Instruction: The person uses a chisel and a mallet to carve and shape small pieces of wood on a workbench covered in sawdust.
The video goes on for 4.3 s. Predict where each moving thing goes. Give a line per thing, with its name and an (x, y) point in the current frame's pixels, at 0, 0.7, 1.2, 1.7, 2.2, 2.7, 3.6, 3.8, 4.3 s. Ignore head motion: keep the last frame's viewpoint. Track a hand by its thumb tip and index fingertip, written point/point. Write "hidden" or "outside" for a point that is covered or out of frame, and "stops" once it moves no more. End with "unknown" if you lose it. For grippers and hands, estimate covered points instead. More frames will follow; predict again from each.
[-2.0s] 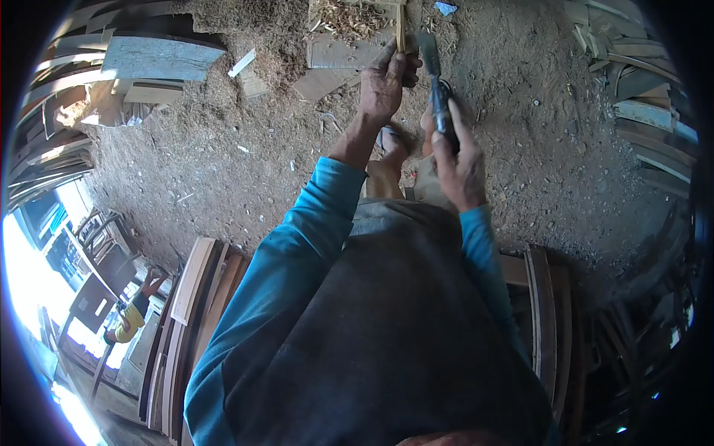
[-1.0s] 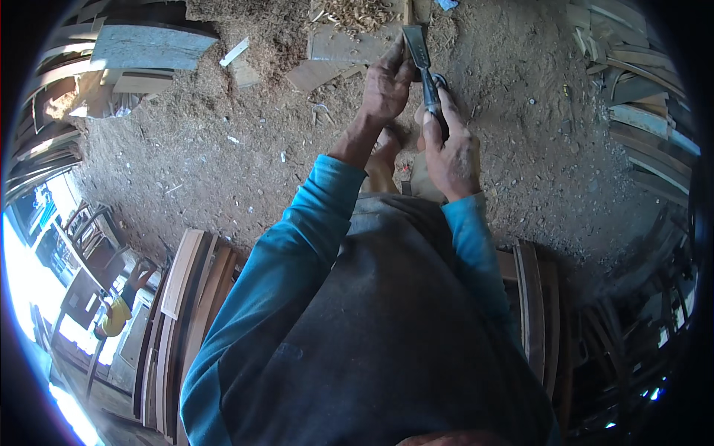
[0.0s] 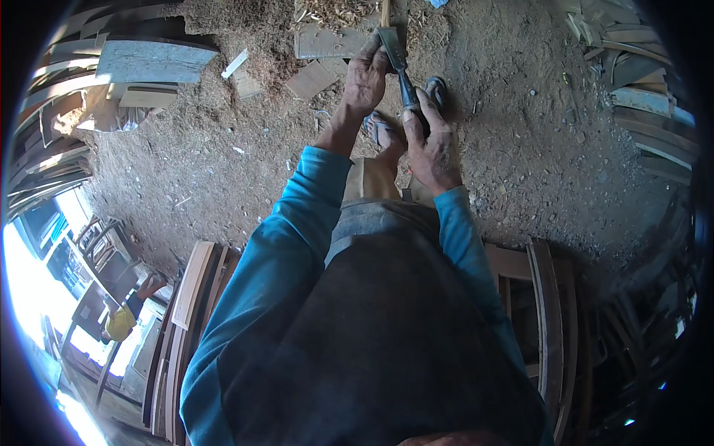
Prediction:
wide chisel with dark handle: (406, 86) (403, 78) (400, 47) (395, 43) (420, 76) (408, 85) (409, 87) (408, 71) (404, 41)
right hand: (408, 112)/(420, 91) (405, 103)/(413, 82) (402, 69)/(413, 51) (401, 65)/(410, 46) (424, 108)/(430, 88) (411, 108)/(422, 85) (414, 116)/(423, 94) (410, 98)/(418, 81) (408, 61)/(410, 58)

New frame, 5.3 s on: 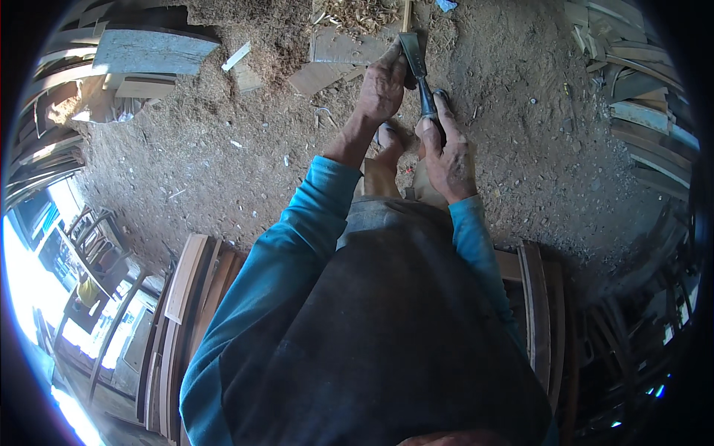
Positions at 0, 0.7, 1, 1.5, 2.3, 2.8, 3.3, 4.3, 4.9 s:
wide chisel with dark handle: (425, 93) (425, 98) (433, 59) (427, 87) (425, 71) (436, 92) (425, 102) (422, 68) (430, 58)
left hand: (404, 58)/(409, 46) (404, 59)/(402, 40) (406, 56)/(402, 36) (408, 64)/(407, 44) (411, 62)/(404, 38) (403, 55)/(393, 33) (404, 62)/(401, 46) stops
right hand: (429, 122)/(436, 94) (429, 124)/(436, 100) (436, 84)/(443, 68) (432, 116)/(439, 91) (427, 91)/(434, 73) (437, 132)/(448, 97) (431, 135)/(438, 105) (427, 93)/(435, 69) (430, 84)/(437, 65)

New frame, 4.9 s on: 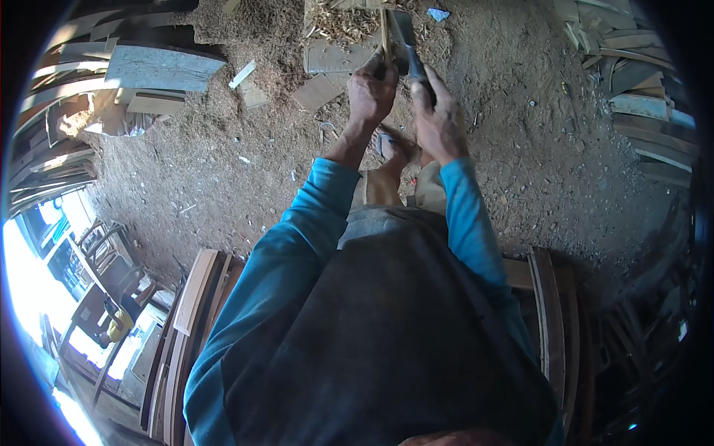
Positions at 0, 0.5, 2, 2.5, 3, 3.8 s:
wide chisel with dark handle: (414, 61) (409, 92) (413, 63) (416, 91) (410, 82) (405, 71)
left hand: (394, 66)/(385, 51) (398, 70)/(393, 55) (378, 53)/(388, 54) (389, 56)/(393, 47) (389, 61)/(389, 51) (391, 63)/(389, 52)
right hand: (415, 85)/(423, 68) (411, 117)/(419, 92) (419, 83)/(417, 72) (420, 130)/(429, 101) (413, 113)/(420, 88) (410, 99)/(418, 76)

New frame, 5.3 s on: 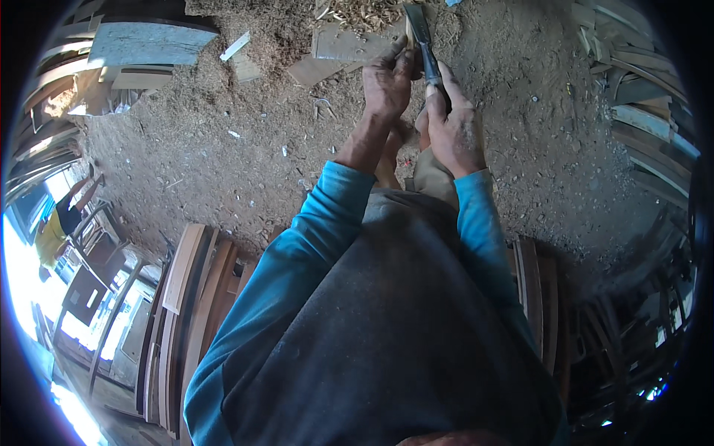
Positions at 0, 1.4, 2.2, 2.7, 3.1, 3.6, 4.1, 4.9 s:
wide chisel with dark handle: (428, 61) (422, 80) (426, 55) (424, 62) (425, 98) (424, 86) (424, 67) (423, 57)
thin wooden stick: (409, 31) (399, 41) (408, 28) (403, 30) (405, 16) (408, 11) (407, 32) (410, 34)
right hand: (432, 95)/(439, 70) (423, 107)/(431, 81) (428, 81)/(438, 59) (425, 88)/(433, 65) (429, 135)/(442, 102) (426, 116)/(437, 85) (424, 98)/(436, 70) (420, 84)/(435, 58)

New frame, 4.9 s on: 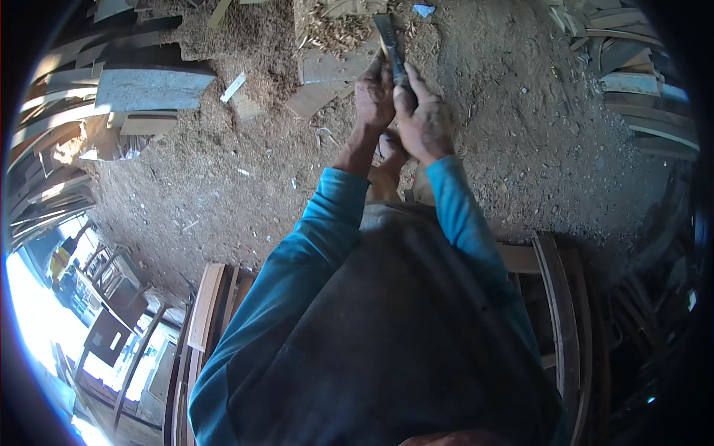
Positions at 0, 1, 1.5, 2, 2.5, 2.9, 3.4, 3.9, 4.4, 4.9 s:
wide chisel with dark handle: (397, 65) (398, 62) (404, 84) (405, 80) (406, 63) (408, 90) (403, 61) (408, 86) (395, 65) (401, 100)
thin wooden stick: (384, 47) (383, 47) (381, 25) (381, 26) (385, 45) (381, 28) (383, 42) (377, 34) (374, 39) (371, 33)
left hand: (388, 64)/(384, 49) (387, 63)/(383, 50) (382, 64)/(384, 49) (386, 63)/(383, 51) (388, 61)/(390, 50) (387, 62)/(382, 50) (385, 62)/(383, 48) (378, 58)/(378, 45) (382, 58)/(375, 44) (369, 51)/(372, 37)
right hand: (398, 89)/(409, 64) (402, 86)/(410, 62) (409, 110)/(415, 81) (412, 109)/(417, 82) (414, 87)/(418, 66) (416, 119)/(421, 91) (411, 84)/(417, 65) (411, 117)/(418, 88) (400, 97)/(409, 74) (411, 129)/(416, 101)

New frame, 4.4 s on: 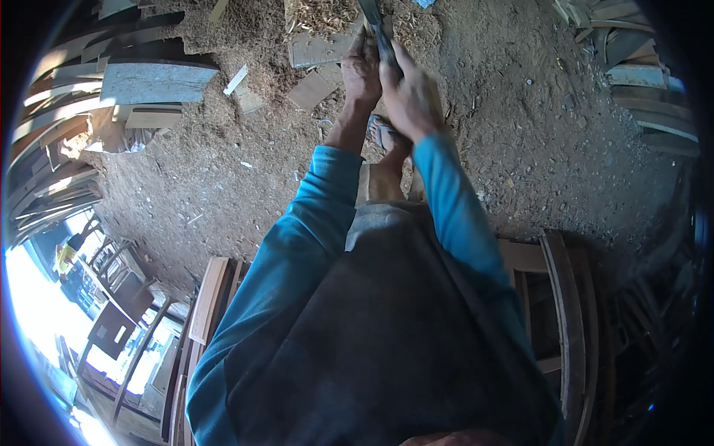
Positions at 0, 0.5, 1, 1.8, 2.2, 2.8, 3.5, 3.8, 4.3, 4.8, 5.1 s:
wide chisel with dark handle: (384, 43) (390, 78) (392, 58) (392, 58) (384, 41) (410, 45) (415, 60) (408, 82) (396, 54) (401, 70) (397, 66)
left hand: (374, 40)/(368, 28) (361, 33)/(364, 21) (367, 37)/(370, 27) (369, 38)/(375, 26) (375, 36)/(372, 26) (372, 38)/(386, 37) (378, 42)/(373, 35) (378, 43)/(373, 38) stops
right hand: (389, 74)/(400, 53) (400, 106)/(407, 80) (399, 88)/(407, 66) (399, 87)/(408, 65) (390, 68)/(402, 45) (415, 67)/(411, 70) (417, 92)/(428, 82) (415, 117)/(424, 87) (403, 84)/(409, 59) (407, 100)/(412, 73) (405, 96)/(411, 70)

